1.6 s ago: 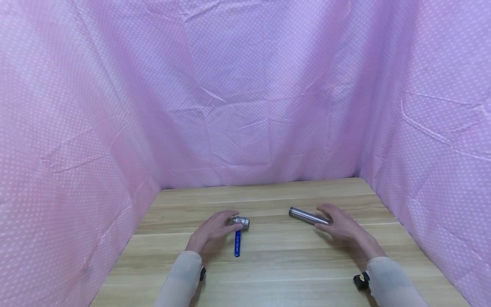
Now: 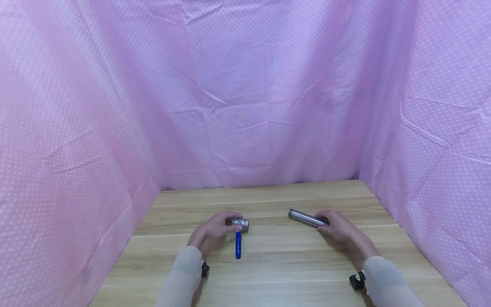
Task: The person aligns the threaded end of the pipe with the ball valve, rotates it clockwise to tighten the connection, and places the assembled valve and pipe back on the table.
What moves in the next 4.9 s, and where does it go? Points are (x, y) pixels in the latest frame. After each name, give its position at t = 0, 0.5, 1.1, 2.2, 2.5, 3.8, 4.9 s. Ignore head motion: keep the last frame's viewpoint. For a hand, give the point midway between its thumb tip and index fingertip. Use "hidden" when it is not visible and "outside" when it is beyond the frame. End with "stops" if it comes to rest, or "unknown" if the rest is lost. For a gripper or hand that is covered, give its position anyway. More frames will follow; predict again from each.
ball valve with blue handle: (240, 225) (241, 226) (240, 225) (245, 201) (248, 199) stops
threaded steel pipe: (308, 219) (310, 217) (311, 215) (301, 198) (297, 194) (294, 194) (292, 195)
left hand: (240, 225) (240, 224) (239, 226) (244, 201) stops
right hand: (316, 227) (318, 223) (317, 219) (311, 201) (310, 197) (307, 197) (305, 198)

